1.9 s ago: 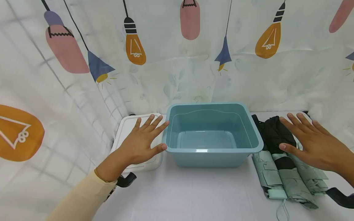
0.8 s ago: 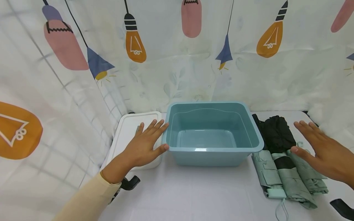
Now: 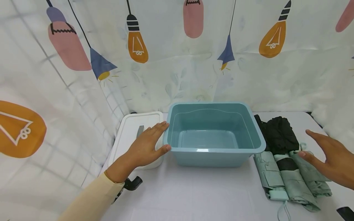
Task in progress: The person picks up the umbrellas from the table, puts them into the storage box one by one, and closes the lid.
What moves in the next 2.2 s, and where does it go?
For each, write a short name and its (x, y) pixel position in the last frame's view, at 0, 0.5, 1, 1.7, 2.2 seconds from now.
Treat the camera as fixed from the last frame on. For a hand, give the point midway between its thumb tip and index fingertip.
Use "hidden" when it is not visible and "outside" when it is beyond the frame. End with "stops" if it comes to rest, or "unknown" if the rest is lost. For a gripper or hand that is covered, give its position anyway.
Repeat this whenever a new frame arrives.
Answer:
right hand: (303, 141) (311, 142) (317, 145) (318, 149) (318, 152)

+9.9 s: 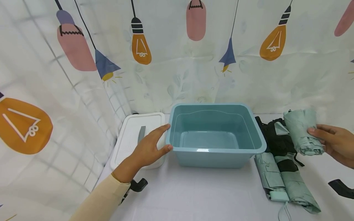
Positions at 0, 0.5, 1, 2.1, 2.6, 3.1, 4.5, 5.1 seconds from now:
mint green folded umbrella: (303, 132) (298, 127) (292, 124) (277, 118) (270, 117) (263, 117) (226, 139) (226, 139)
right hand: (307, 129) (304, 122) (298, 119) (281, 114) (273, 112) (267, 112) (269, 120) (280, 127)

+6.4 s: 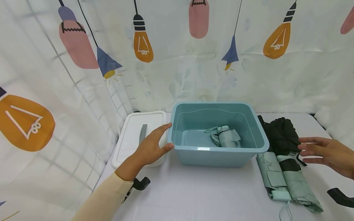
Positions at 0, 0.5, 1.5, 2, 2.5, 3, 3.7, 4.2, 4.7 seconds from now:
right hand: (300, 144) (303, 150) (307, 159) (304, 166) (301, 173) (299, 178) (300, 179) (299, 178) (298, 177)

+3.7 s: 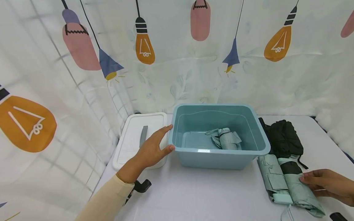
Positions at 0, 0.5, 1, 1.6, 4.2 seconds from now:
mint green folded umbrella with black band: (299, 186) (298, 186) (299, 185) (300, 185) (296, 142)
right hand: (301, 181) (300, 181) (299, 179) (299, 176) (301, 130)

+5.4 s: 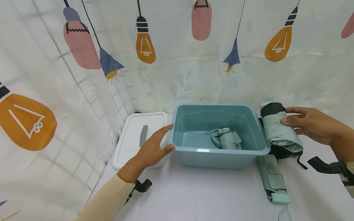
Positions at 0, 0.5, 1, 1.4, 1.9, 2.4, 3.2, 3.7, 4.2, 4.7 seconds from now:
mint green folded umbrella with black band: (279, 128) (269, 125) (259, 124) (254, 125) (210, 141) stops
right hand: (280, 115) (270, 113) (258, 112) (252, 113) (246, 113) (256, 114) (272, 125) (281, 132) (287, 140) (289, 149)

